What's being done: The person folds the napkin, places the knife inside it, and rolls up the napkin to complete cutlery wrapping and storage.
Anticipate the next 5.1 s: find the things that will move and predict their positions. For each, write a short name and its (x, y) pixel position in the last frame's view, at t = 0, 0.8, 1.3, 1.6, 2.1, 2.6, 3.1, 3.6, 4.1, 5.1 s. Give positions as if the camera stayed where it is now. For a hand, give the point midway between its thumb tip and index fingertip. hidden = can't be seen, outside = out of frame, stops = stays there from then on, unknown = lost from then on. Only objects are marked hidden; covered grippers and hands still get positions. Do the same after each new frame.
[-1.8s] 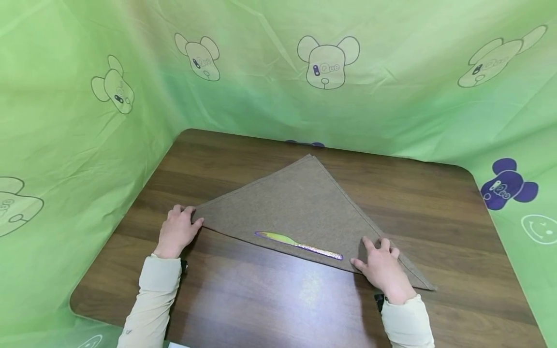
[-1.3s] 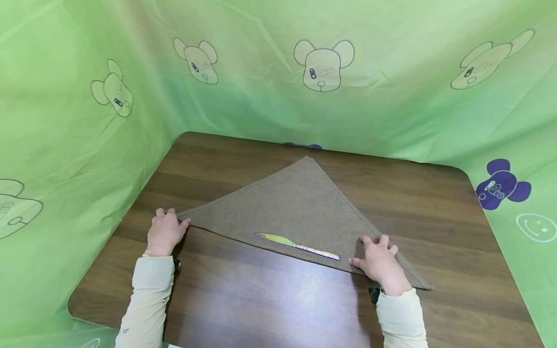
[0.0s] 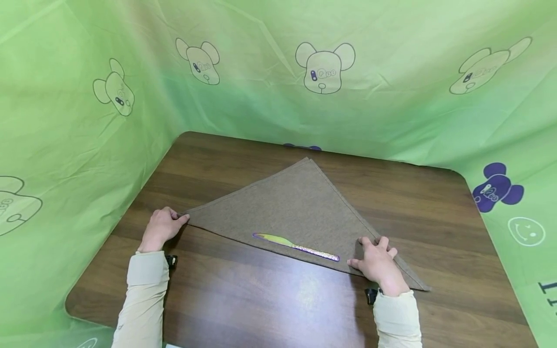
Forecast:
left hand: (185, 220) (189, 214) (192, 209) (198, 206) (213, 203) (213, 201) (226, 204) (238, 207) (262, 214) (298, 228)

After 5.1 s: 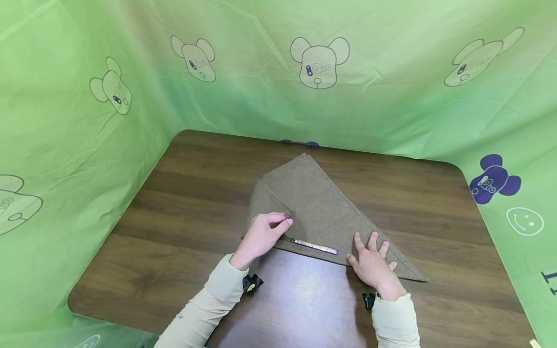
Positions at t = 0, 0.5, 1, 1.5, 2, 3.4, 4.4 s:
left hand: (297, 222) (309, 233) (316, 238) (319, 251) (317, 258) (274, 255) (274, 256)

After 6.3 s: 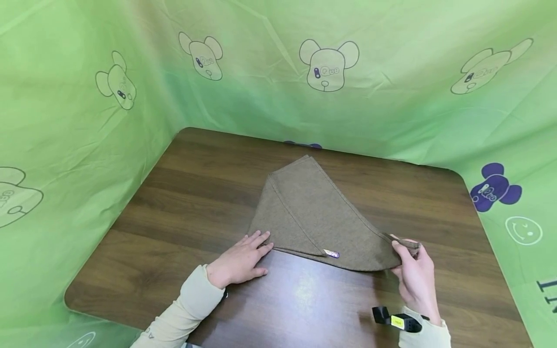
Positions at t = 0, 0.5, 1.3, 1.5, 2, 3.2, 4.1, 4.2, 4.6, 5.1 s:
brown cloth napkin: (308, 215) (308, 214) (308, 214) (308, 214) (305, 212) (299, 209) stops
right hand: (402, 239) (409, 232) (402, 219) (396, 215) (371, 208) (325, 205) (295, 214) (293, 215) (289, 218) (287, 223)

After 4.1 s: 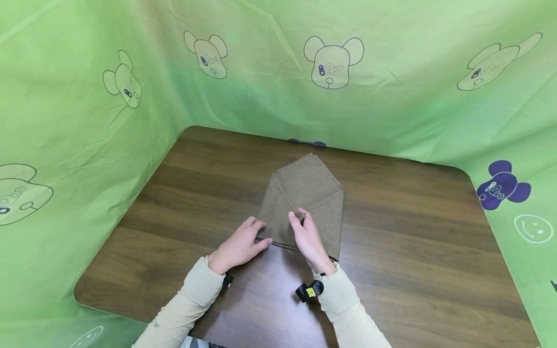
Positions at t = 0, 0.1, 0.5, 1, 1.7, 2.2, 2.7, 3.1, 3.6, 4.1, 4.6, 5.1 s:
left hand: (273, 236) (273, 234) (271, 225) (271, 229) (266, 233) (265, 235) (279, 245) (274, 251) (270, 249) (267, 244) (266, 240) (265, 238)
right hand: (300, 211) (297, 212) (294, 215) (292, 221) (316, 239) (325, 248) (324, 250) (325, 253) (326, 255) (326, 255) (328, 255) (332, 253)

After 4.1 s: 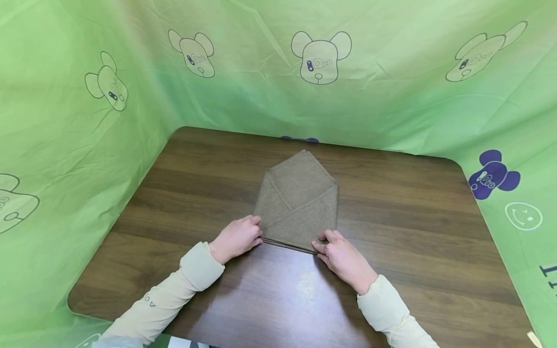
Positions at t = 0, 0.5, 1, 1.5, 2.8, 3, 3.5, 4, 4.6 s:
left hand: (263, 243) (261, 239) (260, 237) (260, 235) (266, 230) stops
right hand: (321, 251) (324, 251) (327, 249) (330, 248) (335, 242) (335, 243) (335, 243) (333, 239) (336, 237)

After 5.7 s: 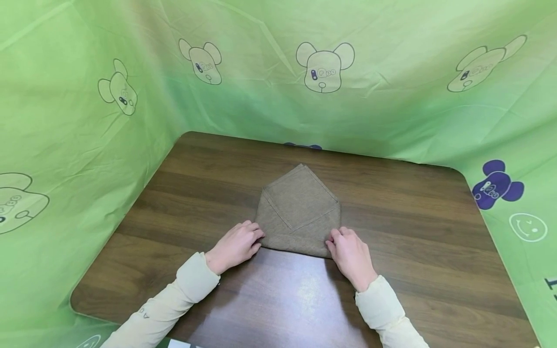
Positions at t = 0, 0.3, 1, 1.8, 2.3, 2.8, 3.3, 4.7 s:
left hand: (265, 243) (264, 243) (263, 243) (263, 239) (263, 237) (263, 234) (262, 228) (262, 217)
right hand: (337, 246) (339, 248) (336, 256) (338, 255) (338, 252) (338, 249) (338, 245) (342, 236)

